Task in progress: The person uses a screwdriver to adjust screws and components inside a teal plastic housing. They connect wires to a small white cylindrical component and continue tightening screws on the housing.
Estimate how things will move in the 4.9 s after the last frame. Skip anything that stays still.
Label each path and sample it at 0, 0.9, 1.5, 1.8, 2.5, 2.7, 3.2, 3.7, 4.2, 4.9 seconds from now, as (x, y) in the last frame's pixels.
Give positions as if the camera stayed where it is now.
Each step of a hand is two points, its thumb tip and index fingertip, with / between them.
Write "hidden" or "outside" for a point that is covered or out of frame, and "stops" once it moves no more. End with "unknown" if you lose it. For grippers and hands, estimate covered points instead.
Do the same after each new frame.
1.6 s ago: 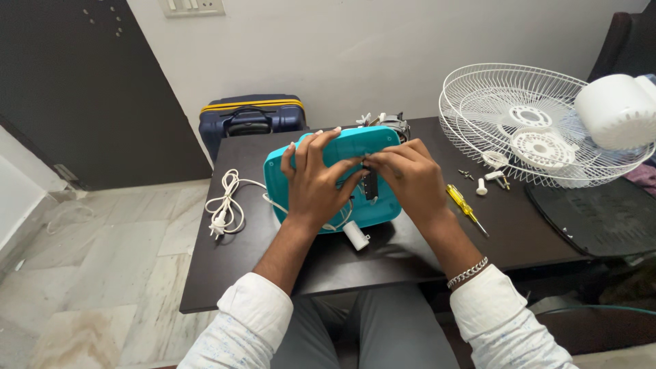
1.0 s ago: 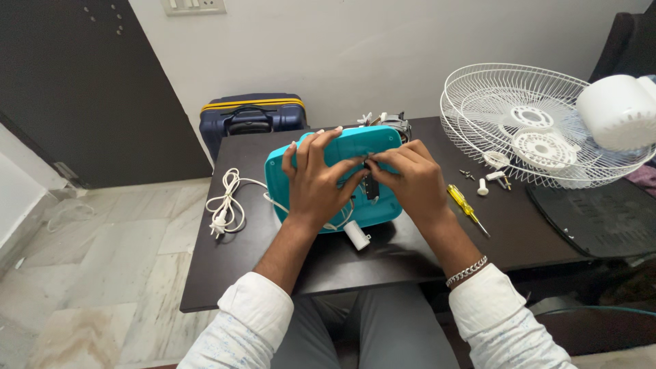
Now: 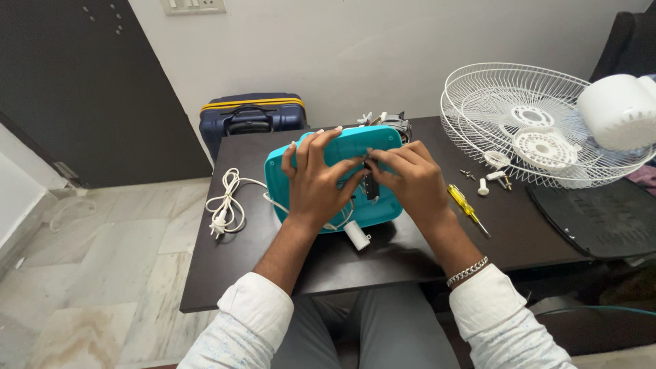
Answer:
yellow screwdriver: (468, 209) (468, 209) (468, 209) (468, 209) (468, 209) (468, 209) (460, 203) (484, 192) (420, 207) (410, 212)
right hand: (372, 166)/(372, 151) (368, 165)/(374, 155) (368, 162)/(376, 151) (370, 166)/(373, 155) (413, 150)/(423, 148) (443, 192)/(455, 175) (452, 206)/(451, 191) (420, 175)/(425, 162) (380, 191)/(389, 186) (372, 185)/(385, 180)

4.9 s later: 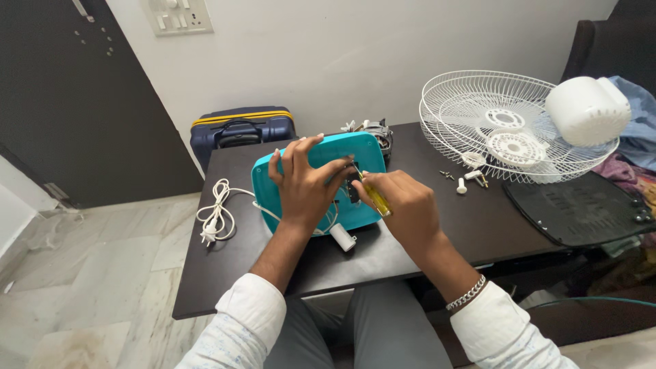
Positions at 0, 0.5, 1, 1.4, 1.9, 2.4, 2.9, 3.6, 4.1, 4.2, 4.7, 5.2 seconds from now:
yellow screwdriver: (371, 191) (371, 190) (369, 188) (365, 182) (369, 182) (369, 182) (364, 181) stops
right hand: (356, 186)/(368, 180) (351, 188)/(367, 180) (349, 191)/(362, 167) (371, 206)/(360, 196) (365, 197)/(364, 193) (368, 206)/(367, 196) (360, 210)/(361, 199) (365, 201)/(357, 192) (361, 203)/(358, 197) (365, 212)/(357, 204) (371, 199)/(367, 188) (370, 200)/(368, 184)

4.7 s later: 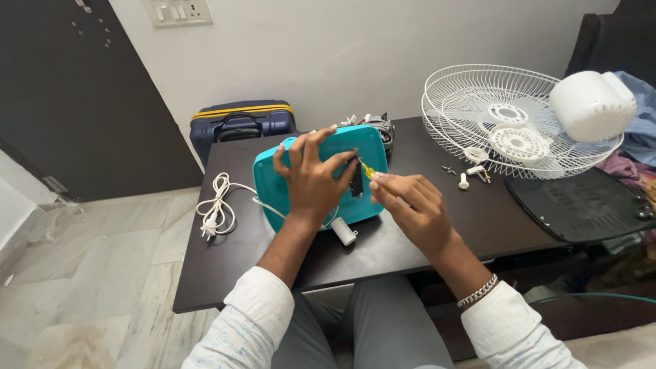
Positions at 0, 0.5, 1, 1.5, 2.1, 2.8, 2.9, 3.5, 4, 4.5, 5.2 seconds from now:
right hand: (372, 194)/(369, 183) (372, 195)/(370, 179) (378, 185)/(365, 179) (370, 194)/(363, 176) (361, 193)/(357, 187) (365, 207)/(355, 198) (365, 203)/(362, 193) (364, 193)/(362, 181) (370, 193)/(364, 187) (367, 202)/(357, 195) (366, 200)/(358, 193)

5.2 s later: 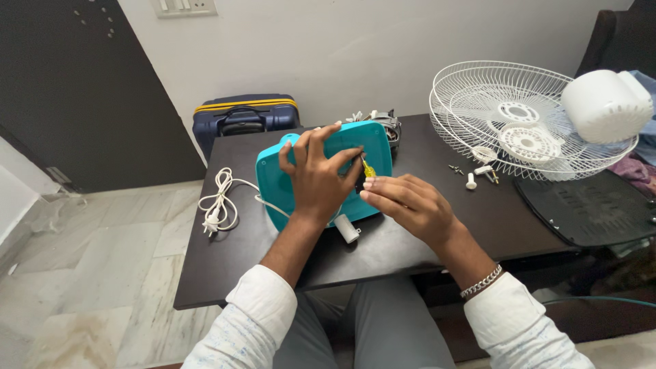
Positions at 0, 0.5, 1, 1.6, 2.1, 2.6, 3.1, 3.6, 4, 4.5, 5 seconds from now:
yellow screwdriver: (369, 172) (376, 170) (372, 168) (497, 192) (579, 208) (563, 209) (550, 198) (535, 185) (416, 205) (394, 206) (389, 203)
left hand: (363, 158)/(358, 155) (363, 161)/(356, 151) (363, 161)/(357, 156) (363, 160)/(355, 157) (351, 157)/(343, 157) (357, 153)/(349, 153) (355, 156)/(349, 154) (363, 193)/(357, 162) (368, 207)/(362, 163) (363, 202)/(360, 162) (358, 214)/(364, 149)
right hand: (373, 201)/(364, 194) (382, 181)/(381, 170) (375, 186)/(380, 180) (483, 160)/(482, 160) (564, 215)/(551, 200) (545, 218)/(546, 211) (552, 213)/(548, 204) (514, 193)/(513, 182) (396, 212)/(397, 204) (375, 212)/(376, 201) (376, 211)/(375, 201)

